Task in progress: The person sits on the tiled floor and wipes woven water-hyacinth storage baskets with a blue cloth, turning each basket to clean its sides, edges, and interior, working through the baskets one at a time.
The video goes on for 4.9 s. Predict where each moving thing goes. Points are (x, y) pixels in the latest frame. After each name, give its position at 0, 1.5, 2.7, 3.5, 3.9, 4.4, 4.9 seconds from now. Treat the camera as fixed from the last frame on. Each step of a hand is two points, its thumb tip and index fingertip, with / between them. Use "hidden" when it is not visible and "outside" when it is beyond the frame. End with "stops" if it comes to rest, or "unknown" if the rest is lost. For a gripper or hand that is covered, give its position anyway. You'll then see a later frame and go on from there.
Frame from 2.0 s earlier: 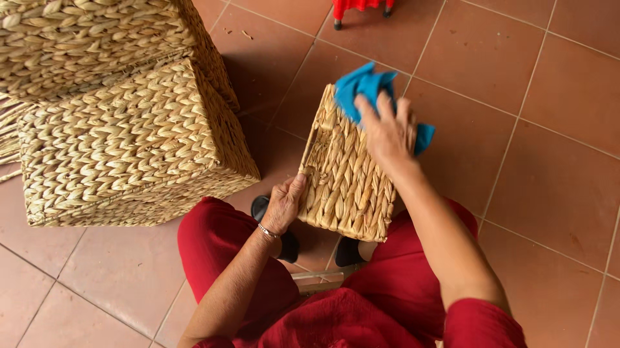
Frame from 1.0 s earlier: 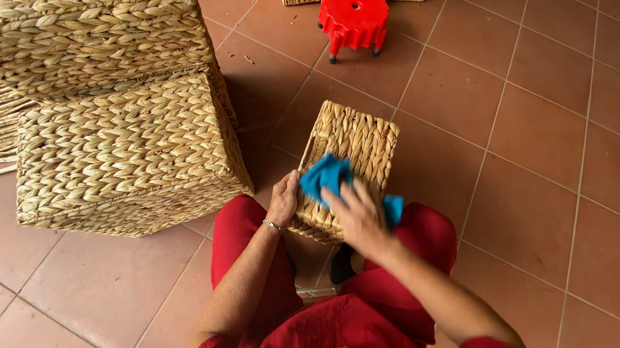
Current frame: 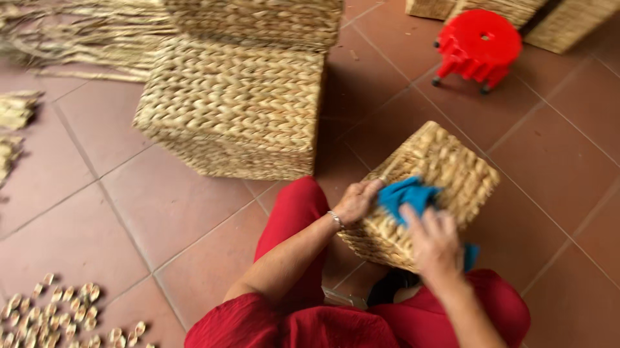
blue cloth: (409, 199) (401, 206) (395, 211) (387, 232) (470, 134) (393, 224) (477, 198)
smaller woven water-hyacinth basket: (426, 193) (418, 205) (412, 203) (424, 195) (408, 202) (423, 198) (405, 244)
left hand: (379, 183)/(386, 187) (362, 194)/(372, 200) (356, 189)/(366, 193) (369, 186)/(377, 198) (380, 185)/(381, 190) (364, 193)/(373, 197) (350, 223)/(358, 227)
right hand: (422, 229)/(409, 206) (412, 233)/(395, 206) (401, 242)/(388, 209) (399, 263)/(385, 236) (449, 159)/(451, 133) (405, 255)/(388, 230) (484, 194)/(483, 180)

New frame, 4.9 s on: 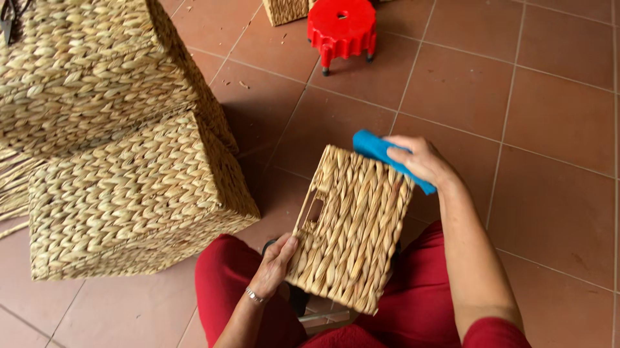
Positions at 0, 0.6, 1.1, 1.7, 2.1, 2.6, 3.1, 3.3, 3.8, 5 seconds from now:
blue cloth: (386, 155) (377, 182) (350, 197) (386, 157) (296, 256) (355, 181) (368, 172) (396, 159) (389, 164) (311, 205)
smaller woven water-hyacinth basket: (351, 228) (344, 248) (362, 195) (334, 212) (351, 201) (343, 213) (336, 209) (335, 207) (329, 205) (336, 199)
left hand: (294, 238)/(307, 236) (329, 183)/(330, 196) (299, 218)/(303, 221) (275, 237)/(279, 236) (271, 236)/(275, 237) (269, 235)/(273, 237) (264, 228)/(265, 227) (271, 221)/(273, 216) (357, 201)/(354, 200) (271, 209)/(267, 215)
right hand: (387, 149)/(383, 136) (386, 188)/(380, 173) (362, 221)/(353, 207) (391, 185)/(375, 164) (307, 273)/(290, 269) (354, 196)/(350, 189) (370, 196)/(356, 185) (391, 182)/(390, 162) (382, 188)/(384, 165) (315, 229)/(311, 221)

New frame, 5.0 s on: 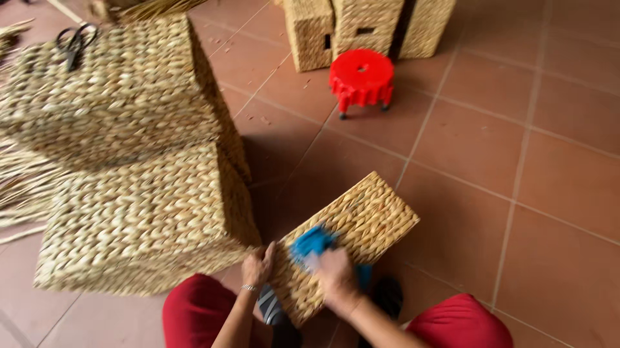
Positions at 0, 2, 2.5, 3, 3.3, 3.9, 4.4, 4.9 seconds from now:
blue cloth: (315, 246) (381, 193) (354, 229) (301, 298) (353, 236) (438, 221) (427, 230) (513, 228)
smaller woven water-hyacinth basket: (341, 242) (337, 249) (348, 250) (356, 243) (346, 255) (342, 254) (343, 222) (419, 207)
left hand: (275, 244)/(270, 250) (305, 253)/(302, 261) (291, 262)/(292, 267) (287, 262)/(283, 270) (278, 264)/(278, 270) (267, 301)/(277, 302) (265, 254)/(276, 258) (333, 208)/(344, 218)
right hand: (316, 272)/(312, 263) (374, 197)/(379, 200) (352, 244)/(361, 241) (306, 320)/(294, 312) (356, 254)/(342, 244) (436, 213)/(443, 199) (419, 212)/(416, 198) (513, 210)/(512, 197)

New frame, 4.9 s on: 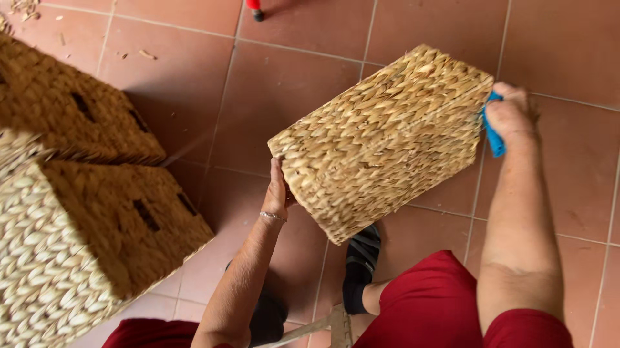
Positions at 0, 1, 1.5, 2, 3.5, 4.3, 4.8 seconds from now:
blue cloth: (493, 126) (451, 96) (344, 121) (211, 193) (504, 118) (278, 248) (221, 287)
smaller woven water-hyacinth basket: (380, 143) (326, 95) stops
larger woven water-hyacinth basket: (73, 251) (73, 251) (73, 251) (66, 217) (310, 173) (332, 170) (329, 162)
left hand: (274, 162)/(294, 163) (292, 182)/(288, 173) (160, 256)/(164, 245) outside (173, 243)/(127, 231) (176, 248)/(166, 227) (173, 239)/(168, 226)
right hand: (495, 104)/(493, 84) (451, 86)/(469, 64) (349, 119)/(342, 100) (202, 197)/(202, 168) (502, 117)/(503, 66) (287, 268)/(264, 269) (236, 308)/(206, 309)

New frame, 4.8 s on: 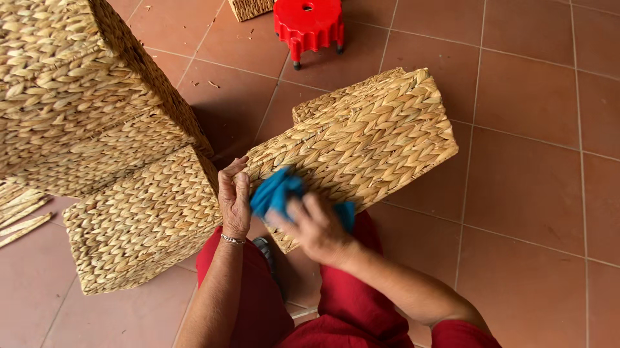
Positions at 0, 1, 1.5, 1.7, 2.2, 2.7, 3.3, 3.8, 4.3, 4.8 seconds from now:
blue cloth: (283, 195) (337, 106) (380, 110) (399, 112) (436, 115) (292, 143) (360, 87) (387, 80) (414, 74) (452, 82)
larger woven water-hyacinth basket: (351, 155) (352, 133) (343, 124) (335, 108) (341, 123) (334, 129) (328, 118) (309, 119) (342, 120) (342, 100)
left hand: (246, 176)/(244, 168) (259, 147)/(255, 144) (257, 140)/(253, 140) (251, 142)/(249, 148) (251, 150)/(225, 145) (253, 169)/(235, 161) (263, 139)/(242, 135) (262, 142)/(242, 134) (266, 147)/(263, 140) (287, 136)/(259, 116)
right hand: (288, 218)/(274, 203) (341, 127)/(333, 119) (390, 82)/(391, 69) (387, 80)/(389, 67) (431, 98)/(443, 79) (300, 156)/(289, 153) (361, 98)/(344, 85) unknown

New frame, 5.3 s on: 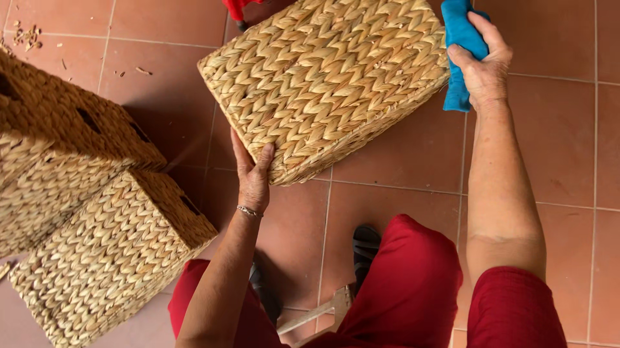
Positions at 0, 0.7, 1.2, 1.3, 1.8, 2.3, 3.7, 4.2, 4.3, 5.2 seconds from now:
blue cloth: (462, 46) (489, 61) (437, 125) (440, 142) (508, 166) (328, 175) (387, 134) (473, 102) (482, 95) (367, 92)
larger woven water-hyacinth basket: (327, 82) (328, 86) (328, 82) (334, 97) (361, 153) (369, 152) (361, 153) (362, 152) (363, 150) (377, 138)
left hand: (270, 145)/(234, 122) (228, 149)/(234, 140) (264, 152)/(276, 147) (260, 165)/(273, 158) (273, 216)/(288, 202) (266, 204)/(265, 180) (262, 207)/(264, 185) (263, 207)/(265, 182) (264, 206)/(266, 182) (274, 189)/(267, 171)
right hand: (450, 49)/(465, 18) (485, 49)/(508, 30) (439, 82)/(437, 78) (445, 102)/(437, 101) (508, 156)/(521, 140) (335, 190)/(328, 180) (373, 159)/(376, 143) (446, 117)/(462, 109) (444, 117)/(458, 92) (357, 125)/(353, 100)

